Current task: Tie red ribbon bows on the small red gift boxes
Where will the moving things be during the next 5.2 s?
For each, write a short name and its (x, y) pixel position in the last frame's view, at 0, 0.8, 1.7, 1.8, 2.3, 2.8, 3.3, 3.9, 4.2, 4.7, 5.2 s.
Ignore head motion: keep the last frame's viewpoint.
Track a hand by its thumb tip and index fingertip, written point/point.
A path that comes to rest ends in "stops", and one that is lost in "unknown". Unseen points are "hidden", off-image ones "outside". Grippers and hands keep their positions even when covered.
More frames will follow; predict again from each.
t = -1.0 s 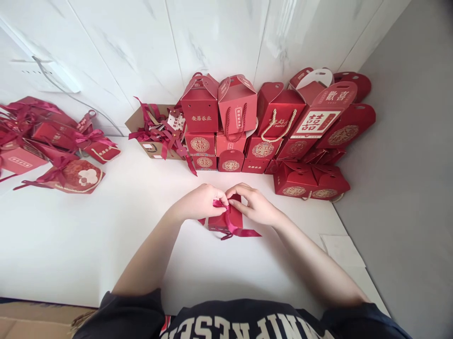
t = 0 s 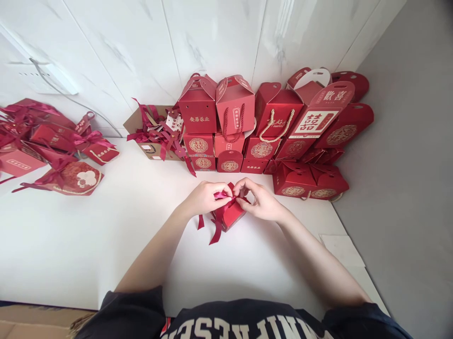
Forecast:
small red gift box: (229, 209) (228, 211) (230, 211) (231, 211) (228, 213) (225, 223) (226, 223) (227, 217) stops
red satin ribbon: (226, 201) (228, 201) (237, 197) (239, 196) (232, 202) (229, 211) (230, 212) (230, 207) (230, 205) (226, 209) (224, 209)
left hand: (229, 198)/(231, 199) (228, 200)/(232, 200) (227, 202)/(232, 206) (226, 201)/(232, 205) (226, 203)/(231, 206) (228, 210)/(230, 212) (227, 211)/(229, 212) (227, 206)/(230, 209) (226, 205)/(229, 203) (223, 209)/(209, 215) (214, 215)/(202, 216)
right hand: (241, 201)/(236, 195) (241, 202)/(234, 194) (266, 183)/(258, 178) (279, 177)/(273, 169) (244, 202)/(243, 201) (237, 214)/(234, 211) (237, 208)/(240, 213) (236, 208)/(236, 207) (237, 208)/(240, 211) (242, 206)/(243, 213) (245, 205)/(246, 214)

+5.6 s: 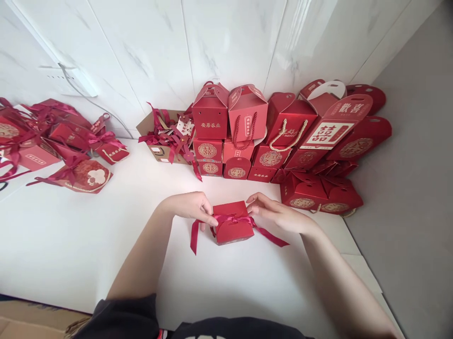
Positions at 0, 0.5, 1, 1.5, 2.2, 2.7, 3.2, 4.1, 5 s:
small red gift box: (232, 223) (232, 223) (234, 224) (236, 222) (233, 225) (236, 224) (236, 224) (231, 237) (234, 226)
left hand: (219, 226)/(210, 230) (222, 219)/(214, 227) (221, 225)/(210, 228) (221, 223)/(212, 228) (232, 220)/(213, 221) (227, 221)/(212, 224) (223, 225)/(210, 222) (230, 237)/(230, 241) (238, 212)/(237, 217)
right hand: (253, 212)/(250, 209) (250, 203)/(255, 208) (245, 213)/(249, 218) (248, 213)/(257, 222) (245, 216)/(254, 225) (252, 212)/(258, 227) (253, 217)/(260, 229) stops

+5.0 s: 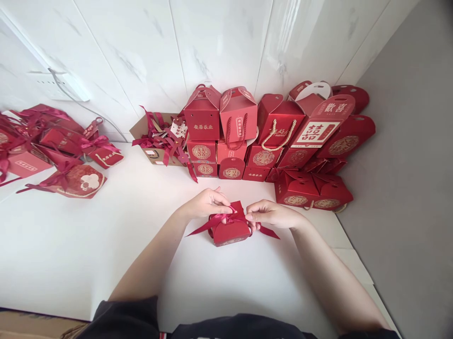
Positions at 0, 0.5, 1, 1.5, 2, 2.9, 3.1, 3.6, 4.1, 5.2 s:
red satin ribbon: (227, 218) (230, 221) (232, 213) (233, 215) (235, 216) (237, 214) (234, 212) (228, 212) (228, 215) (234, 213)
right hand: (246, 217)/(253, 229) (243, 214)/(252, 228) (244, 212)/(253, 222) (243, 211)/(251, 221) (242, 215)/(249, 224) (245, 218)/(240, 219) (240, 217)/(233, 217) (247, 212)/(246, 218) (242, 214)/(248, 221) (244, 210)/(249, 216)

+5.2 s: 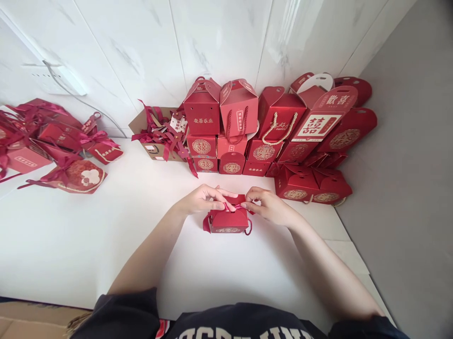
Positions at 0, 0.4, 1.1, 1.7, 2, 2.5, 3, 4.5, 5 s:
small red gift box: (229, 217) (227, 215) (227, 216) (226, 216) (226, 215) (226, 214) (225, 213) (227, 207) (227, 208)
left hand: (226, 208)/(227, 212) (231, 208)/(231, 205) (230, 212)/(233, 208) (230, 209)/(227, 204) (230, 208)/(219, 203) (228, 205)/(218, 204) (229, 210)/(222, 204) (226, 198)/(223, 199) (223, 199)/(222, 197)
right hand: (244, 203)/(249, 209) (244, 203)/(247, 210) (235, 208)/(225, 211) (233, 203)/(233, 203) (234, 205)/(233, 204) (235, 209)/(230, 210) (234, 211)/(230, 207) (233, 201)/(233, 203) (233, 201)/(232, 201)

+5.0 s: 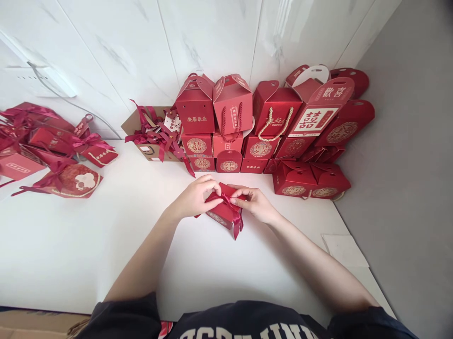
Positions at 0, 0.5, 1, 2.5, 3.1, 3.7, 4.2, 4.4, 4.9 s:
red satin ribbon: (227, 202) (229, 202) (229, 201) (225, 203) (225, 207) (221, 203) (226, 209) (220, 207) (222, 206)
left hand: (221, 199)/(220, 197) (225, 195)/(222, 199) (216, 199)/(211, 204) (197, 205)/(198, 208) (204, 224)/(196, 229) (200, 188)/(203, 190) (221, 212)/(231, 215) (212, 205)/(220, 201) (209, 205)/(217, 204)
right hand: (231, 201)/(230, 201) (231, 201)/(231, 202) (235, 198)/(238, 202) (236, 197)/(236, 199) (234, 199)/(233, 198) (228, 210)/(221, 203) (225, 215)/(222, 210) (227, 215)/(225, 216) (232, 218)/(230, 220)

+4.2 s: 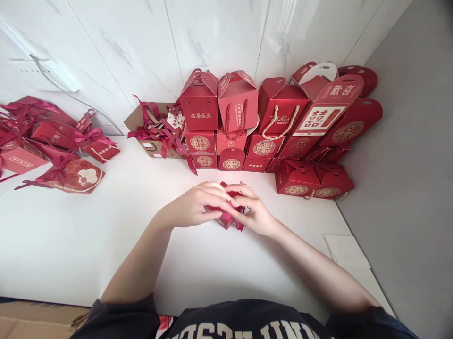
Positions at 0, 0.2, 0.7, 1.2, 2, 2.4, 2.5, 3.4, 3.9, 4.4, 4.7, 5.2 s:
small red gift box: (224, 208) (224, 208) (223, 207) (222, 206) (222, 206) (219, 217) (219, 217) (225, 219) stops
red satin ribbon: (229, 206) (222, 204) (225, 204) (227, 205) (226, 204) (226, 215) (225, 215) (230, 217) (231, 218) stops
left hand: (224, 210)/(234, 213) (215, 202)/(223, 198) (212, 202)/(220, 201) (218, 194)/(215, 200) (215, 205)/(213, 205) (215, 215)/(210, 213) (214, 218)/(210, 216) (232, 220)/(210, 214) (230, 225)/(210, 215) (230, 223)/(210, 214) (231, 221)/(210, 214) (231, 219)/(209, 215)
right hand: (227, 213)/(224, 207) (229, 213)/(227, 213) (235, 216)/(232, 218) (236, 216)/(234, 218) (237, 199)/(235, 199) (239, 212)/(239, 211) (238, 209)/(237, 209) (234, 210)/(235, 213) (233, 209)/(238, 212) (232, 218)/(237, 217) (237, 220)/(238, 219) (240, 218)/(236, 218)

